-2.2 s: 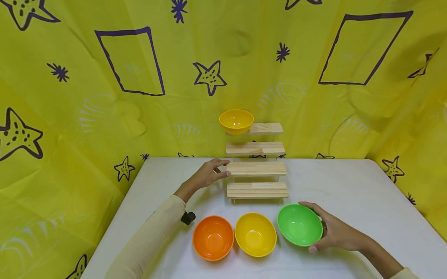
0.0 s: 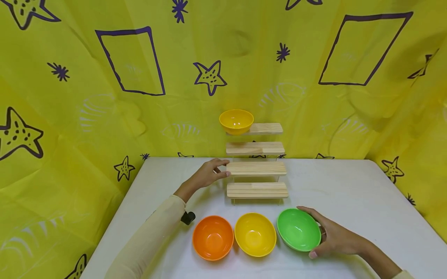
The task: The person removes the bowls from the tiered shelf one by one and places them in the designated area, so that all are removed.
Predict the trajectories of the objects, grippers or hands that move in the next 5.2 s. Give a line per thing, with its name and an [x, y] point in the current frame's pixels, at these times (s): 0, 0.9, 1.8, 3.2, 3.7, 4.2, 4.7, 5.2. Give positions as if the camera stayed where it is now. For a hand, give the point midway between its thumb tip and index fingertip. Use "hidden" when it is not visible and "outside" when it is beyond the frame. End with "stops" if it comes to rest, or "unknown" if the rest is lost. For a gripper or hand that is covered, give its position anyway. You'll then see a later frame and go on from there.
right hand: [308, 230] [322, 202] [303, 174] [278, 135] [266, 127] [256, 123] [248, 120] [242, 119]

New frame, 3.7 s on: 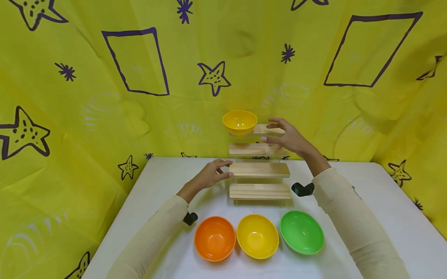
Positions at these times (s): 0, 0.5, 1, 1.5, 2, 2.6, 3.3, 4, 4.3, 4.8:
yellow plastic bowl: [240, 122] [240, 122] [240, 122] [240, 122] [240, 122] [243, 124] [249, 126] [264, 130] [268, 137] [275, 145]
right hand: [270, 128] [259, 124] [252, 121] [245, 120] [247, 120] [251, 121] [257, 122] [273, 129] [277, 136] [285, 144]

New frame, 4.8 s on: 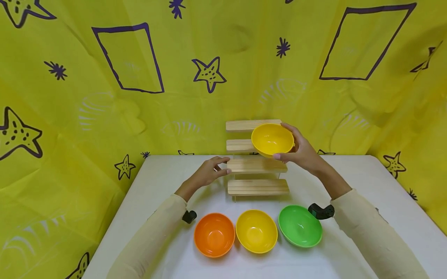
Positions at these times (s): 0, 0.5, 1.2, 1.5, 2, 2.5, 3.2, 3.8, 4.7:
yellow plastic bowl: [272, 140] [283, 149] [298, 163] [302, 170] [309, 178] [321, 187] [338, 202] [343, 212] [342, 219]
right hand: [282, 139] [292, 148] [308, 163] [312, 169] [319, 177] [331, 187] [347, 201] [351, 210] [351, 217]

